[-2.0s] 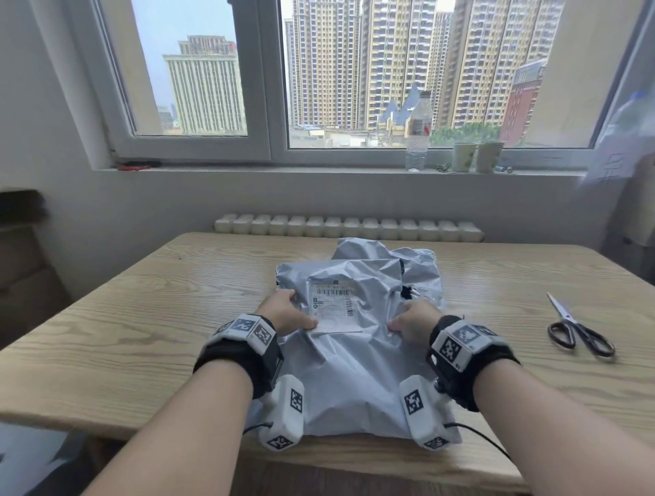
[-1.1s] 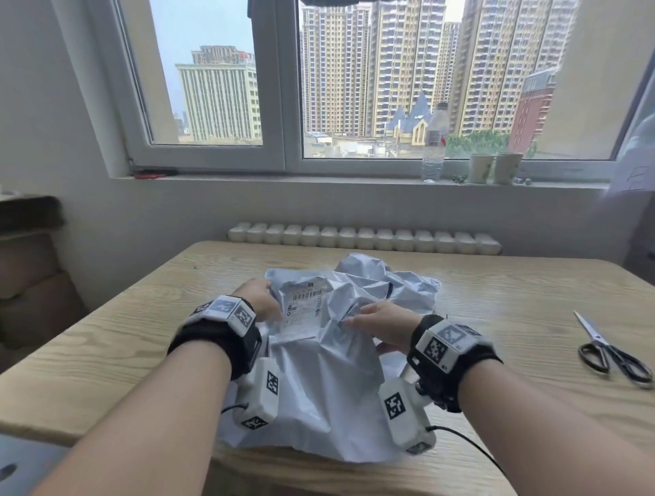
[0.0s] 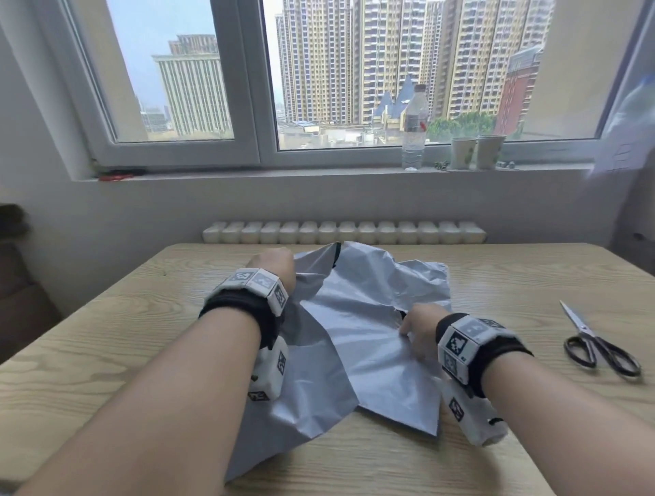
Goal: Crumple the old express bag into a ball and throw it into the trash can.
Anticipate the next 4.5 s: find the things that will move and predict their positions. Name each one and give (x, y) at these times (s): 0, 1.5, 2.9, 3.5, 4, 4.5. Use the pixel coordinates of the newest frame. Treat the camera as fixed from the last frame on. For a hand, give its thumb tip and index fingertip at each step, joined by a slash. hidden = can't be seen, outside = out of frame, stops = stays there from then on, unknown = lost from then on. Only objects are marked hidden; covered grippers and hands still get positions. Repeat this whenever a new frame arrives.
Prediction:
grey mailer bag with shipping label: (295, 373) (289, 340) (265, 305) stops
old torn grey express bag: (379, 332) (440, 298) (421, 321) (431, 325) (430, 309) (441, 330)
left hand: (284, 278)/(285, 276) (222, 295)/(244, 285) (375, 293)/(365, 280) (379, 297)/(370, 293) (408, 239)/(405, 230) (403, 305)/(410, 268)
right hand: (417, 349)/(411, 346) (343, 294)/(326, 294) (447, 311)/(452, 273) (464, 294)/(470, 289) (467, 293)/(462, 294) (497, 328)/(496, 327)

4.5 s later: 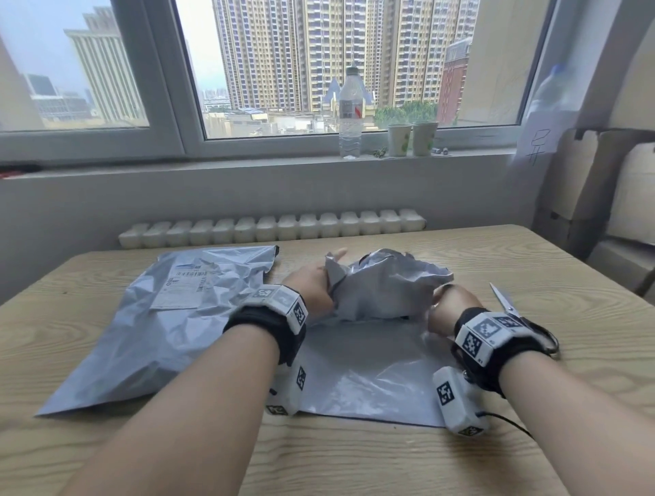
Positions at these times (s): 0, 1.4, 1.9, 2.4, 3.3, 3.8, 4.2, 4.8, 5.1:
old torn grey express bag: (374, 332) (353, 370) (364, 372) (370, 341) (365, 326) (496, 307) outside outside outside
left hand: (338, 306)/(345, 265) (332, 343)/(318, 285) (346, 346)/(325, 319) (374, 338)/(369, 315) (357, 320)/(362, 301) (486, 315)/(493, 300) outside outside outside
right hand: (433, 319)/(432, 318) (368, 356)/(363, 349) (372, 368)/(380, 306) (389, 324)/(387, 315) (374, 319)/(381, 299) (481, 331)/(498, 293) outside outside outside

